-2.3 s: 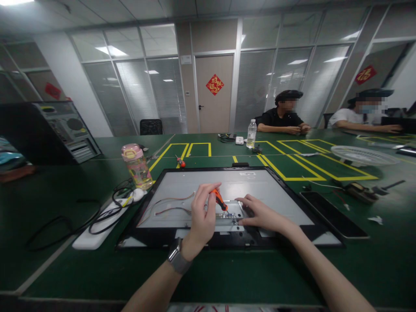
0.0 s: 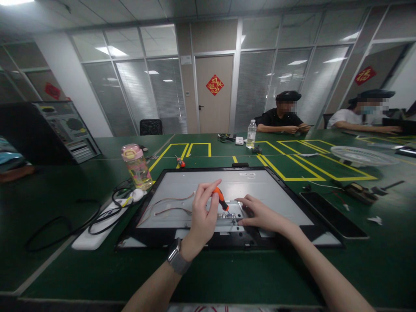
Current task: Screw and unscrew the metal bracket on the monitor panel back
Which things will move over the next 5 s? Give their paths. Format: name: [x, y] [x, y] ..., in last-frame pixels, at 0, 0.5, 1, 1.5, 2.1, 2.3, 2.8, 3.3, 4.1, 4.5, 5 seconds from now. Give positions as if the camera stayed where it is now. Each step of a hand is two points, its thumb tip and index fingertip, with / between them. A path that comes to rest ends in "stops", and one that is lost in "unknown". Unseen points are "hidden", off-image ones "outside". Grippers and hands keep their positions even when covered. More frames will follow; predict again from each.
orange and black screwdriver: [223, 203] [223, 203] [221, 205] [230, 197] [225, 198] stops
left hand: [216, 193]/[222, 182] [218, 193]/[222, 183] [224, 197]/[220, 192] [235, 185]/[236, 183] [225, 184]/[228, 180] [223, 182]/[229, 177] [225, 186]/[230, 179] [223, 183]/[226, 180] stops

